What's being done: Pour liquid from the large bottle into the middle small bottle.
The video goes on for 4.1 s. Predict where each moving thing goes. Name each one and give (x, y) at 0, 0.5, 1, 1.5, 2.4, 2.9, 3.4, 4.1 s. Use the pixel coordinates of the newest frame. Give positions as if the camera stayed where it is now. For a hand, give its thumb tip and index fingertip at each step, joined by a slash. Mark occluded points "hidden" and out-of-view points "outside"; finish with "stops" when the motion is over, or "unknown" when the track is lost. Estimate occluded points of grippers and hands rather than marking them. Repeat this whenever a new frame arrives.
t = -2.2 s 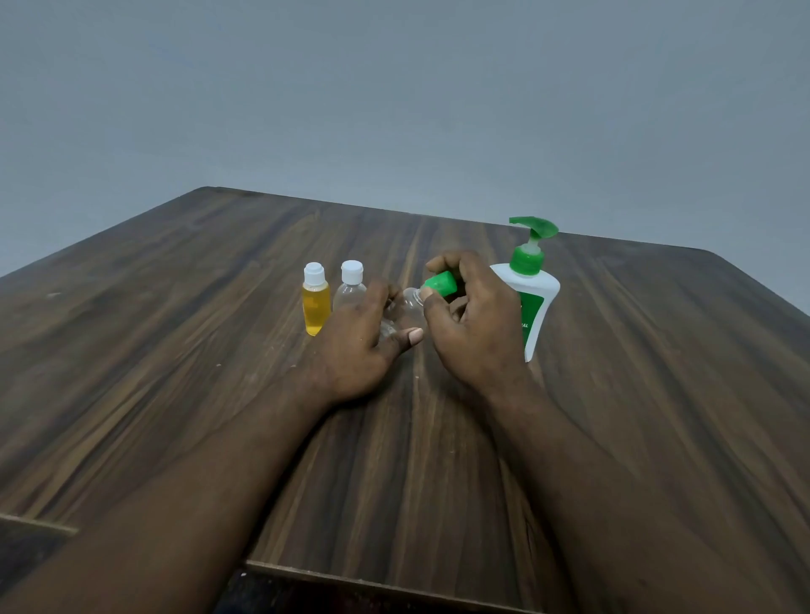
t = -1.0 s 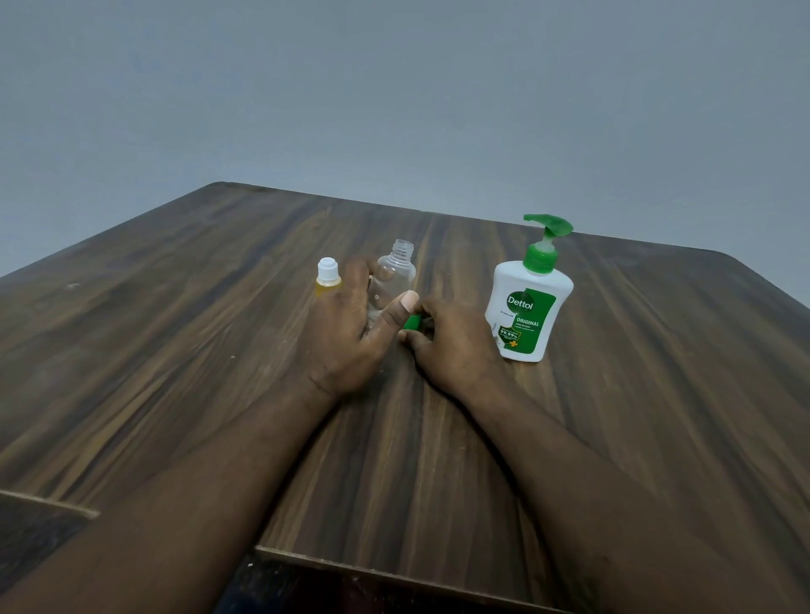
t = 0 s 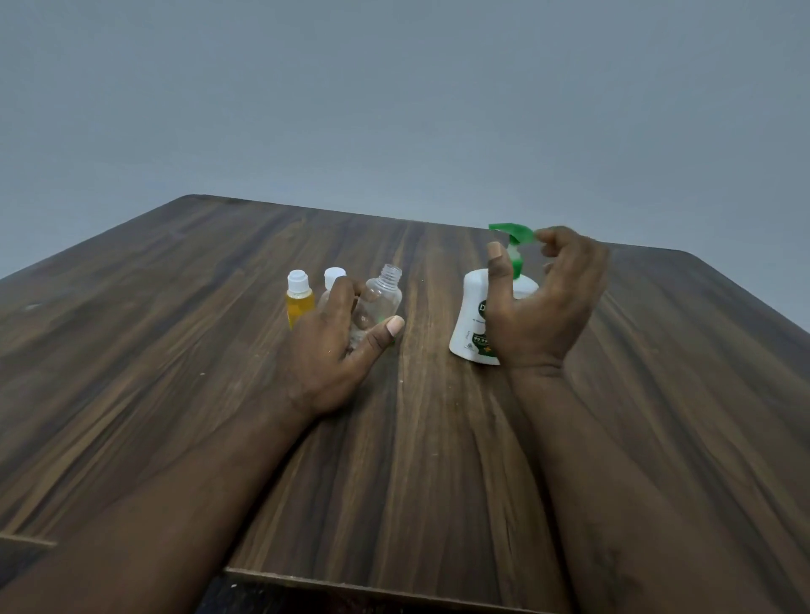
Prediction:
small clear plastic bottle: (376, 303) (410, 273) (418, 247) (428, 247) (436, 248) (428, 252) (433, 260) (433, 260)
white and green Dettol pump bottle: (489, 314) (462, 311) (458, 308) (456, 305) (462, 295) (465, 301) stops
left hand: (394, 317)/(365, 307) (428, 279)/(403, 261) (437, 248)/(414, 234) (423, 261)/(430, 269) (407, 239)/(444, 269) (393, 264)/(434, 297) (394, 260)/(437, 299) (388, 248)/(452, 292)
right hand: (505, 244)/(541, 244) (465, 265)/(460, 282) (461, 269)/(463, 281) (468, 267)/(464, 269) (551, 198)/(501, 217) (430, 198)/(432, 234) (426, 201)/(433, 230) (430, 195)/(446, 218)

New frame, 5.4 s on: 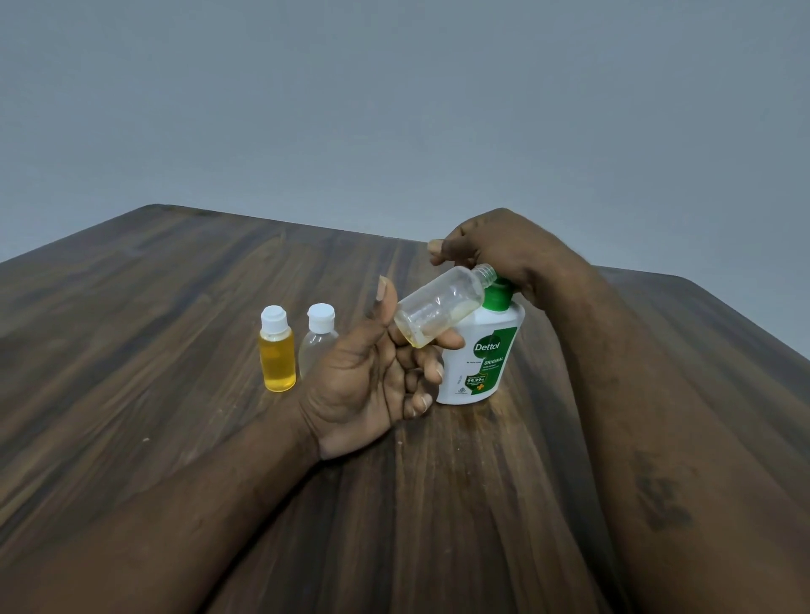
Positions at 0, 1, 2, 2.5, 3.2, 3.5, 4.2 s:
small clear plastic bottle: (440, 305) (450, 304) stops
left hand: (393, 282)/(465, 339) (406, 287)/(472, 341) (409, 293)/(475, 341) (432, 309)/(455, 371) (411, 294)/(475, 347) stops
right hand: (432, 250)/(439, 266) (434, 210)/(444, 238) (432, 211)/(448, 240) (429, 216)/(445, 246) (425, 227)/(438, 258) (425, 225)/(441, 254) (428, 222)/(440, 252)

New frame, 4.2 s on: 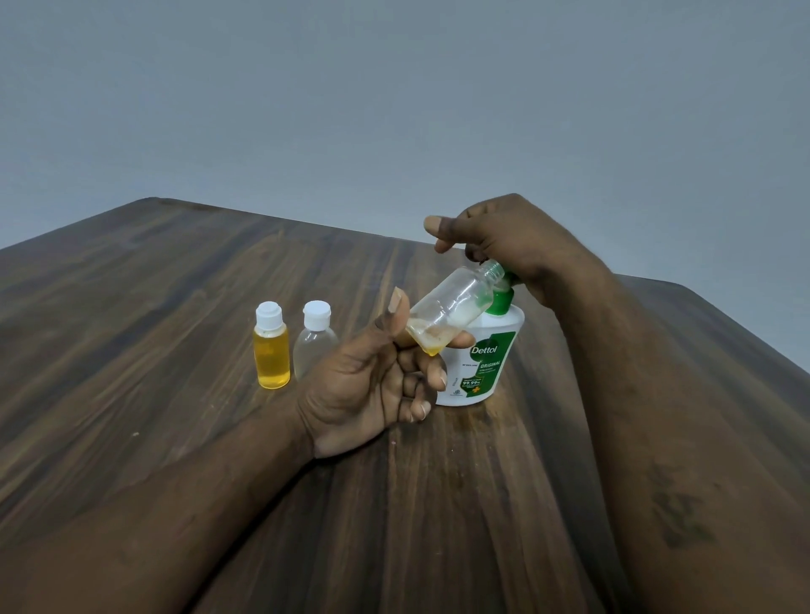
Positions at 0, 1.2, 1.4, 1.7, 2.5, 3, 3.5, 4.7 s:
left hand: (407, 295)/(472, 342) (406, 294)/(469, 347) (406, 301)/(455, 353) (407, 308)/(441, 368) (398, 331)/(434, 373) (406, 321)/(437, 371) (395, 326)/(432, 367) (406, 313)/(441, 365)
right hand: (427, 222)/(438, 252) (421, 251)/(432, 269) (431, 225)/(448, 246) (421, 254)/(434, 269) (428, 225)/(450, 243) (425, 235)/(440, 254) (423, 244)/(435, 260) (430, 228)/(446, 251)

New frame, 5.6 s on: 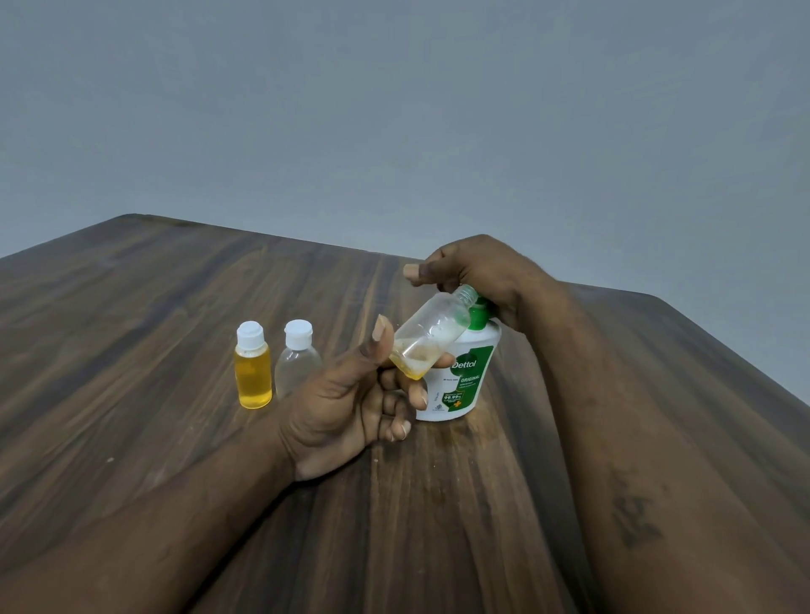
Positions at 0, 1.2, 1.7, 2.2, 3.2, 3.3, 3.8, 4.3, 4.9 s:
left hand: (392, 333)/(420, 381) (390, 323)/(424, 375) (394, 324)/(423, 366) (394, 329)/(423, 377) (402, 340)/(422, 381) (399, 336)/(424, 380) (396, 334)/(422, 384) (385, 331)/(417, 374) (398, 328)/(433, 362)
right hand: (403, 274)/(424, 284) (401, 270)/(415, 288) (402, 268)/(427, 284) (405, 258)/(427, 278) (410, 239)/(435, 259) (406, 262)/(426, 280) (406, 240)/(427, 264) (410, 232)/(435, 254) (409, 230)/(430, 258)

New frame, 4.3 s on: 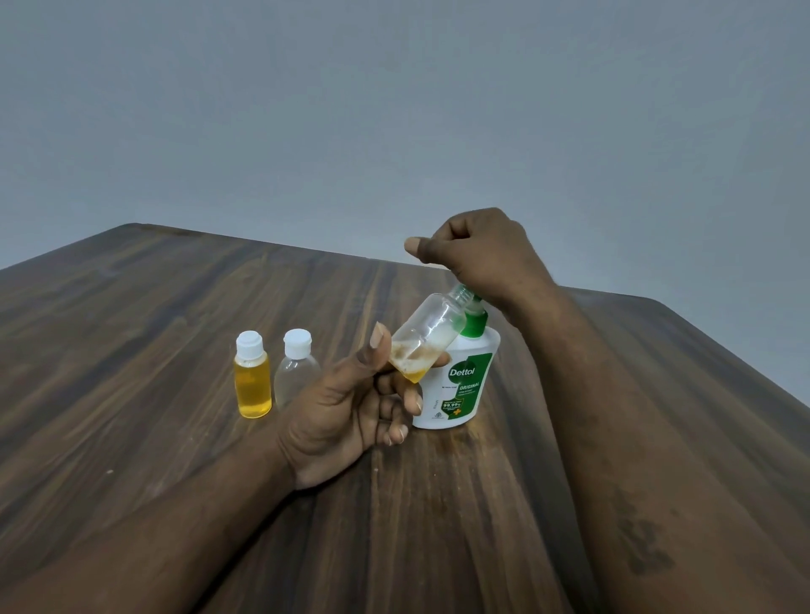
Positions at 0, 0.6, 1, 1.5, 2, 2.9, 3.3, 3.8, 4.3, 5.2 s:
left hand: (383, 338)/(416, 381) (396, 336)/(431, 369) (395, 339)/(421, 373) (386, 337)/(419, 376) (380, 344)/(413, 383) (389, 347)/(417, 383) (383, 341)/(415, 374) (380, 342)/(413, 383) (387, 339)/(415, 379) (395, 342)/(413, 375)
right hand: (407, 239)/(432, 261) (406, 237)/(428, 265) (401, 252)/(437, 273) (402, 267)/(432, 285) (403, 270)/(429, 285) (404, 276)/(427, 285) (407, 247)/(431, 261) (403, 249)/(434, 266) (401, 252)/(435, 275) (399, 284)/(428, 295)

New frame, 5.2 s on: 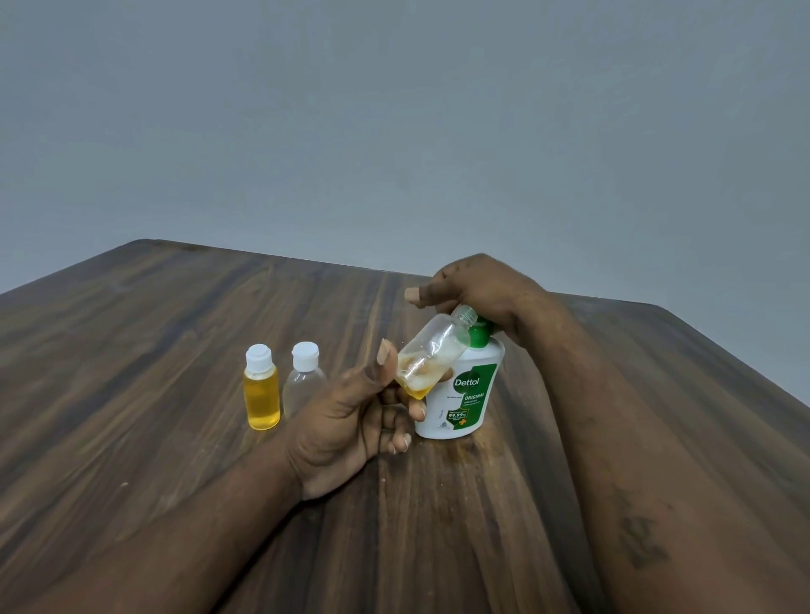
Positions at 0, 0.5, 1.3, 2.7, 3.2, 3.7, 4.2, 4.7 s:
left hand: (400, 355)/(419, 385) (404, 373)/(416, 387) (408, 360)/(418, 399) (396, 350)/(431, 380) (397, 353)/(421, 392) (404, 356)/(421, 390) (402, 356)/(415, 388) (398, 362)/(413, 382)
right hand: (404, 296)/(432, 306) (402, 289)/(430, 299) (405, 280)/(432, 294) (404, 280)/(433, 291) (411, 249)/(432, 278) (422, 228)/(433, 266) (415, 264)/(417, 303) (414, 282)/(415, 305)

